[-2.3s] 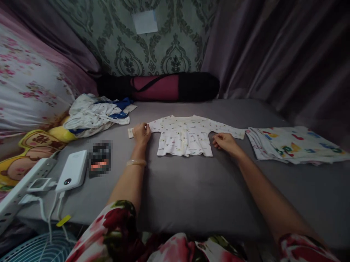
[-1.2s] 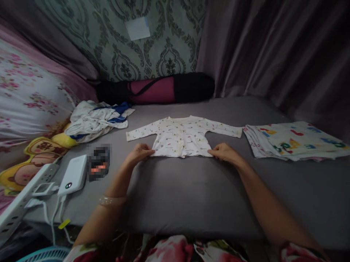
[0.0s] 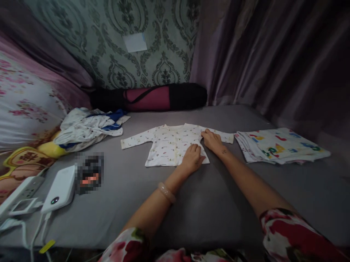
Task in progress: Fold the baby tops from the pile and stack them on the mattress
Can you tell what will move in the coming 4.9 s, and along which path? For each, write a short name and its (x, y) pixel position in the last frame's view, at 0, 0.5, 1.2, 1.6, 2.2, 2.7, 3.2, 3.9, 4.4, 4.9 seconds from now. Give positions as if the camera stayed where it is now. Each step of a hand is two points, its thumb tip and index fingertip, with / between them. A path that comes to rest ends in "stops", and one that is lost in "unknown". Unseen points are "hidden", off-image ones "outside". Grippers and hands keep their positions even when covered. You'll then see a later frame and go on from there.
left hand: (205, 157)/(203, 149) (222, 172)/(216, 157) (156, 142)/(157, 145) (152, 140)/(150, 143) (150, 137)/(151, 137) (151, 140)/(150, 139) (152, 138)/(150, 137) (177, 146)/(172, 139) (170, 144)/(162, 139) (177, 146)/(172, 140)
right hand: (206, 136)/(202, 136) (198, 134)/(195, 133) (185, 153)/(183, 144) (178, 153)/(175, 152) (154, 150)/(158, 139) (150, 156)/(152, 145) (153, 176)/(146, 173) (181, 147)/(181, 139) (187, 144)/(190, 137) (179, 149)/(178, 142)

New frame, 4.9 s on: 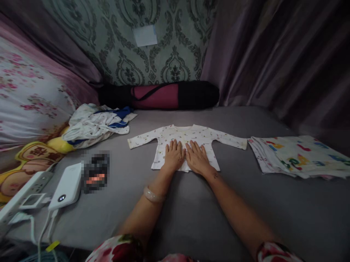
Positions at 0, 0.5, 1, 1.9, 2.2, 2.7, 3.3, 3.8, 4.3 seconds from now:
left hand: (184, 150)/(180, 142) (192, 154)/(184, 142) (181, 145)/(178, 141) (193, 152)/(186, 141) (198, 154)/(194, 143) (202, 160)/(197, 148) (204, 134)/(205, 135) (211, 139)/(209, 130) (214, 142)/(211, 129)
right hand: (187, 153)/(186, 145) (190, 131)/(194, 126) (176, 130)/(176, 125) (192, 132)/(197, 127) (198, 130)/(203, 126) (207, 131)/(211, 129) (243, 140)/(240, 139) (244, 125)/(243, 126) (227, 114)/(226, 119)

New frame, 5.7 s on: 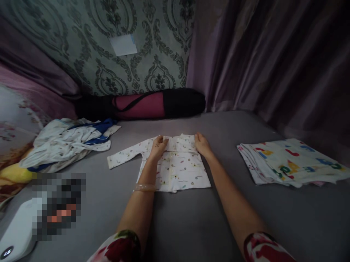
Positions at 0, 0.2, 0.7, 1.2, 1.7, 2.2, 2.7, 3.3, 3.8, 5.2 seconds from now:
left hand: (170, 139)/(170, 139) (168, 138)/(168, 140) (164, 142)/(162, 137) (162, 144)/(160, 141) (150, 147)/(151, 145) (137, 146)/(140, 145) (124, 149)/(127, 149) (116, 157)/(110, 160) (107, 141)/(107, 146) unknown

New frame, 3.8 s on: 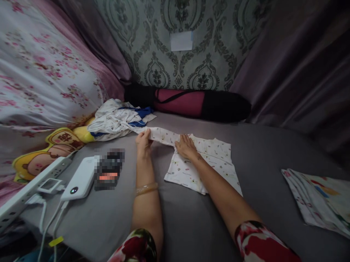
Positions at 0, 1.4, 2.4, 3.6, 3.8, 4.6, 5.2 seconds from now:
right hand: (176, 142)/(181, 136) (204, 143)/(203, 136) (194, 147)/(195, 140) (240, 197)/(237, 185) (243, 196)/(237, 183) (243, 196)/(238, 185) (243, 193)/(237, 188)

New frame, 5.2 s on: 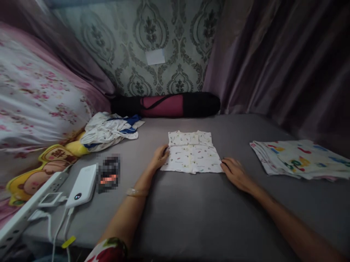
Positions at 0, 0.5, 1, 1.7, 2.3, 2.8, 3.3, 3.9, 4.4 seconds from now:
left hand: (168, 152)/(170, 147) (168, 135)/(170, 134) (168, 134)/(169, 136) (171, 132)/(171, 134) (169, 134)/(169, 134) (169, 133)/(169, 134) (183, 140)/(179, 134) (183, 140)/(178, 135) (187, 139)/(187, 134)
right hand: (223, 164)/(220, 163) (201, 136)/(202, 134) (198, 136)/(198, 137) (199, 133)/(199, 133) (198, 134)/(199, 134) (200, 134)/(199, 135) (191, 141)/(189, 135) (190, 142)/(188, 136) (199, 137)/(198, 132)

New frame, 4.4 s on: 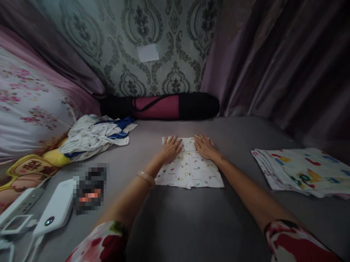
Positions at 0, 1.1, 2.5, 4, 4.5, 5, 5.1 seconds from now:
left hand: (181, 147)/(181, 140) (178, 147)/(175, 140) (161, 188)/(164, 178) (158, 183)/(164, 179) (166, 184)/(172, 179) unknown
right hand: (195, 144)/(194, 138) (188, 147)/(185, 141) (218, 179)/(212, 174) (216, 185)/(203, 179) (216, 185)/(202, 180) (216, 184)/(204, 180) (213, 184)/(203, 181)

